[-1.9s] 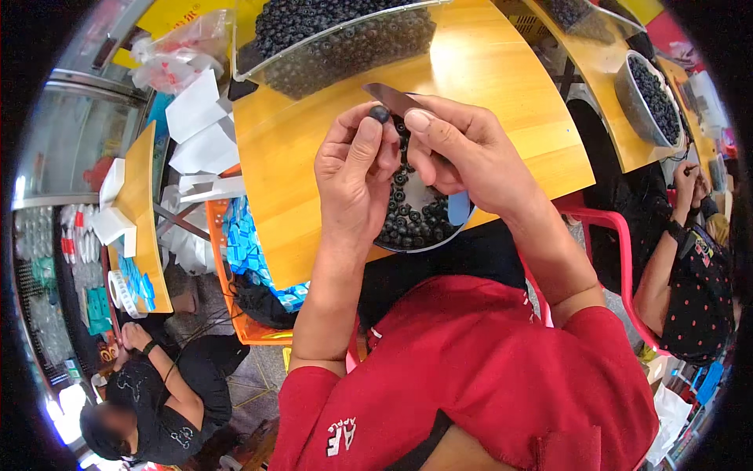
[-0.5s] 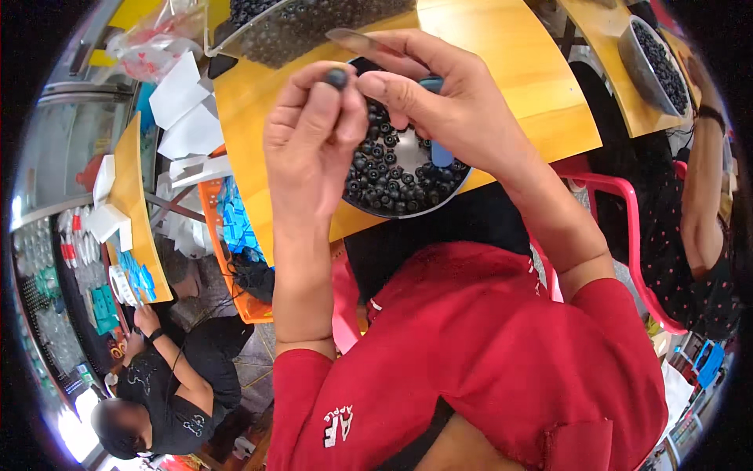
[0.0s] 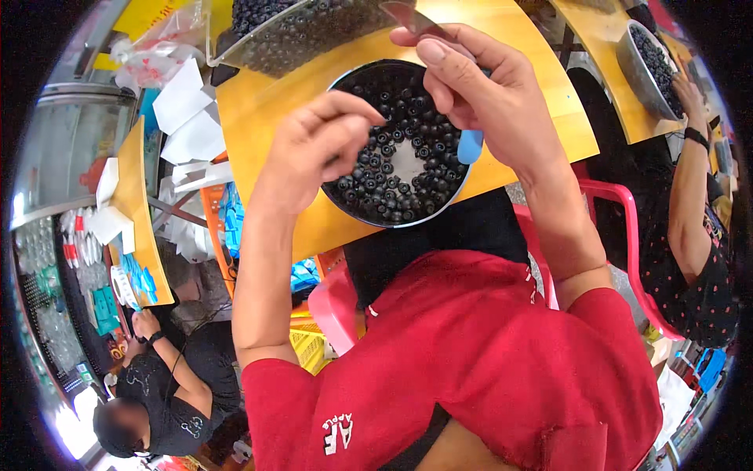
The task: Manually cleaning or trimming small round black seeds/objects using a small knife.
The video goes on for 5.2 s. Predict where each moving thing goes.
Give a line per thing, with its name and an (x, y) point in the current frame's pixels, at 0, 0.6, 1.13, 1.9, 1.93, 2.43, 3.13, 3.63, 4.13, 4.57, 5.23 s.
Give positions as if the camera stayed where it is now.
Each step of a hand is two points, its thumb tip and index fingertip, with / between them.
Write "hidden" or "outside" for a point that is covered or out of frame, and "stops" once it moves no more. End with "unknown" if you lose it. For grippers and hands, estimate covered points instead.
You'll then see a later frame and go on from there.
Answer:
small knife with blue handle: (456, 61) (455, 76) (434, 84) (422, 87) (421, 86) (418, 82) (405, 76) (415, 76) (410, 89) (392, 108) (394, 107)
small round black berry: hidden hidden (371, 104) (358, 97) (358, 98) (349, 98) (351, 102) (368, 108) (362, 116) (352, 114) (354, 109)
handful of black berries: hidden (351, 127) (334, 135) (330, 145) (329, 146) (321, 143) hidden hidden hidden hidden hidden
left hand: (346, 115)/(361, 119) (391, 129)/(381, 114) (376, 118)/(367, 104) (361, 111)/(350, 90) (362, 109)/(349, 86) (359, 105)/(350, 85) (353, 112)/(344, 93) (369, 115)/(370, 99) (363, 125)/(364, 103) (350, 118)/(352, 106) (356, 117)/(351, 104)
right hand: (424, 44)/(398, 38) (409, 62)/(393, 58) (382, 94)/(373, 69) (373, 90)/(370, 64) (373, 88)/(371, 61) (370, 87)/(363, 57) (359, 83)/(355, 55) (371, 84)/(362, 63) (370, 101)/(355, 89) (383, 102)/(351, 88) (382, 99)/(354, 94)

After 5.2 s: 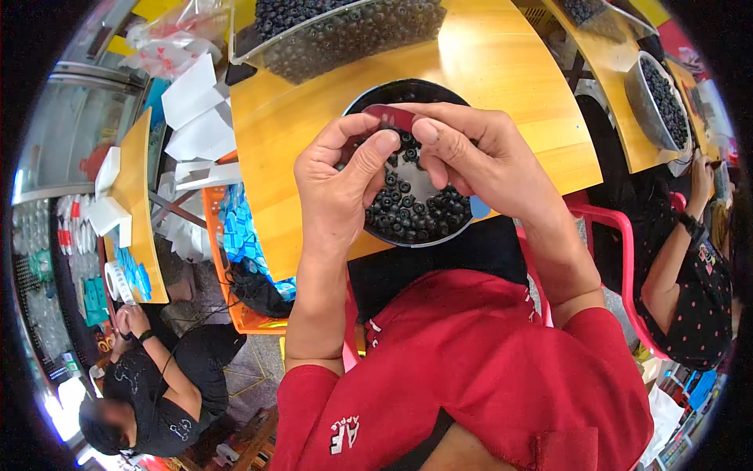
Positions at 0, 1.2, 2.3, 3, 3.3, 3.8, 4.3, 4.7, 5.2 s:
small knife with blue handle: (431, 132) (429, 128) (429, 123) (427, 127) (430, 121) (430, 124) (448, 112) (449, 118) (426, 124)
left hand: (389, 136)/(383, 122) (377, 139)/(375, 120) (381, 130)/(382, 117) (377, 128)/(381, 114) (375, 129)/(385, 113) (374, 132)/(383, 115) (399, 139)/(394, 119) (385, 129)/(389, 112) (389, 129)/(388, 115)
right hand: (422, 123)/(391, 113) (419, 114)/(393, 125) (422, 112)/(397, 120) (420, 112)/(396, 120) (425, 108)/(397, 116) (423, 110)/(396, 113) (404, 110)/(397, 108) (412, 113)/(396, 108) (422, 117)/(392, 94)

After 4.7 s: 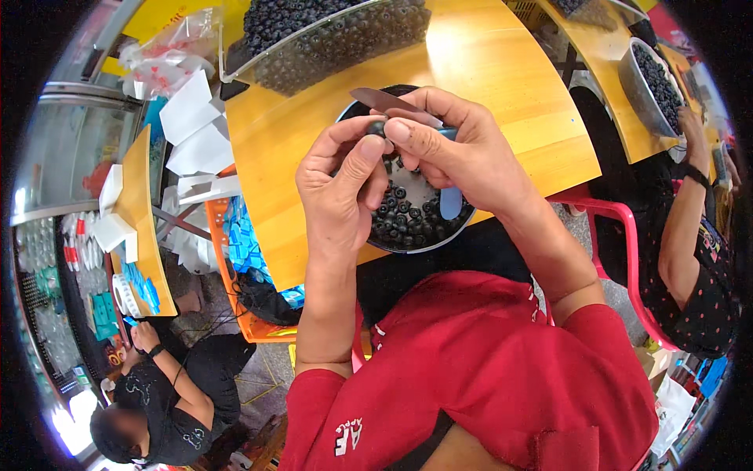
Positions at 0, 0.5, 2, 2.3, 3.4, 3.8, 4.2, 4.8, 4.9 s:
small knife with blue handle: (435, 122) (412, 131) (412, 128) (416, 125) (419, 150) (472, 103) (486, 154) (465, 134) (468, 135)
small round black berry: (378, 130) (380, 134) (371, 127) (376, 132) (327, 158) hidden hidden hidden hidden
handful of black berries: hidden hidden hidden hidden (322, 211) (267, 342) hidden hidden hidden
left hand: (371, 139)/(375, 121) (376, 139)/(375, 124) (360, 136)/(364, 114) (367, 140)/(373, 120) (308, 166)/(322, 145) (254, 323)/(272, 333) (299, 360)/(303, 360) (395, 192)/(398, 184) (403, 192)/(404, 183)
right hand: (397, 121)/(383, 117) (406, 124)/(377, 103) (406, 114)/(373, 108) (413, 109)/(377, 105) (409, 131)/(373, 116) (479, 61)/(425, 47) (464, 78)/(413, 73) (473, 97)/(477, 145) (475, 101)/(474, 139)

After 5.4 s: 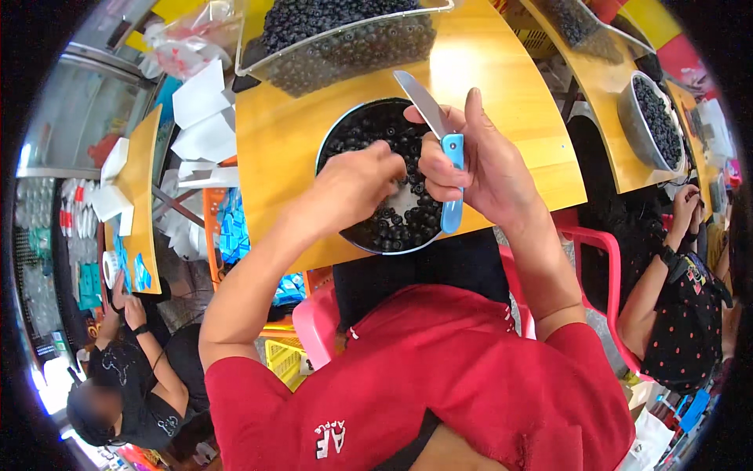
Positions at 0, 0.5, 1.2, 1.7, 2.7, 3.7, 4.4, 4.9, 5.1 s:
small knife with blue handle: (448, 138) (448, 125) (440, 129) (440, 129) (412, 138) (410, 141) (407, 141) stops
small round black berry: hidden (401, 132) (394, 138) (391, 142) (385, 141) (377, 140) (374, 139) stops
left hand: (390, 182)/(394, 173) (398, 140)/(395, 112) (396, 151)/(400, 136) (387, 150)/(397, 134) (377, 150)/(387, 132) (373, 149)/(381, 130) (364, 150)/(366, 121) stops
right hand: (474, 94)/(410, 114) (421, 124)/(414, 121) (411, 132)/(407, 125) (408, 134)/(403, 119) (415, 136)/(387, 110) (417, 132)/(380, 126) (409, 133)/(374, 122) (404, 133)/(371, 123) (403, 135)/(373, 125)

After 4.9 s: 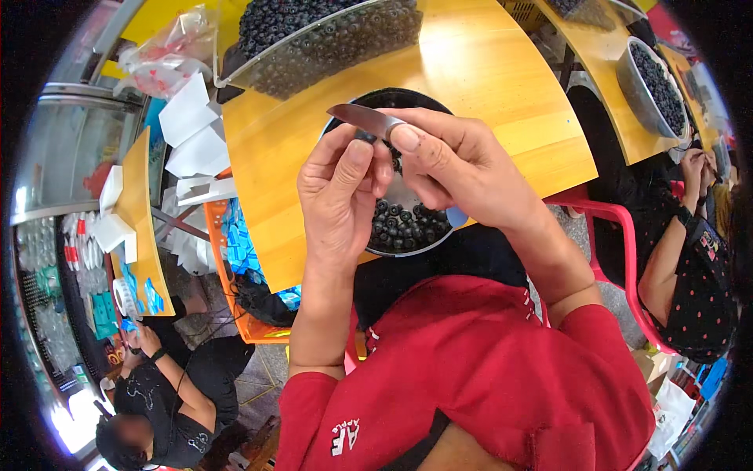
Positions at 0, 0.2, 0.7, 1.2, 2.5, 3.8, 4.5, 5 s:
small knife with blue handle: (402, 133) (402, 136) (428, 118) (409, 125) (405, 140) (425, 119) (411, 130) (408, 132)
left hand: (358, 148)/(361, 120) (355, 150)/(357, 120) (366, 147)/(373, 120) (363, 144)/(370, 118) (349, 157)/(356, 129) (367, 153)/(378, 126) (361, 143)/(364, 122) (356, 145)/(362, 124)
right hand: (404, 128)/(366, 120) (403, 129)/(367, 121) (389, 118)/(368, 107) (406, 121)/(370, 108) (409, 125)/(361, 128) (388, 122)/(372, 116) (402, 131)/(372, 96) (397, 133)/(365, 124)

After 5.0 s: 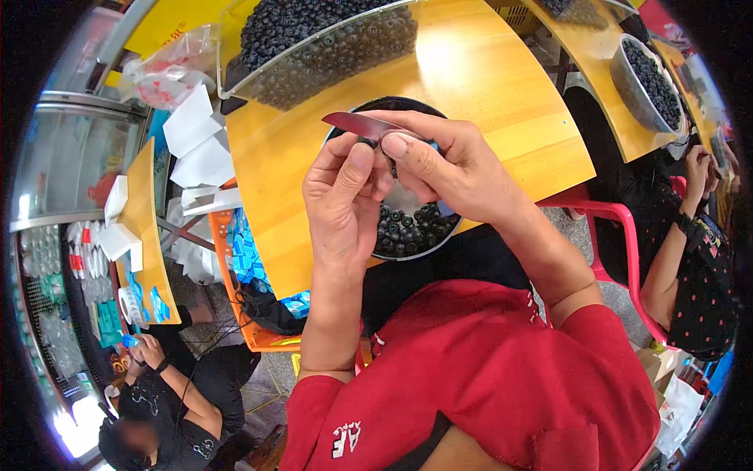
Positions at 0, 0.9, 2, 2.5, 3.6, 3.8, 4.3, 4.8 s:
small knife with blue handle: (406, 138) (405, 132) (417, 125) (418, 126) (479, 99) (452, 118) (434, 122) (428, 116)
small round black berry: hidden hidden hidden hidden (402, 161) (394, 141) (381, 146) (376, 134)
small round black berry: hidden hidden hidden hidden (372, 159) (354, 142) (342, 161) hidden
left hand: (357, 152)/(362, 132) (358, 155)/(360, 128) (360, 157)/(369, 133) (370, 163)/(379, 140) (408, 174)/(400, 154) (403, 161)/(386, 131) (390, 160)/(379, 131) (372, 146)/(377, 129)
right hand: (395, 139)/(365, 131) (406, 129)/(363, 126) (390, 128)/(365, 123) (379, 136)/(365, 130) (449, 98)/(424, 98) (417, 119)/(404, 115) (402, 129)/(396, 132) (392, 129)/(391, 128)

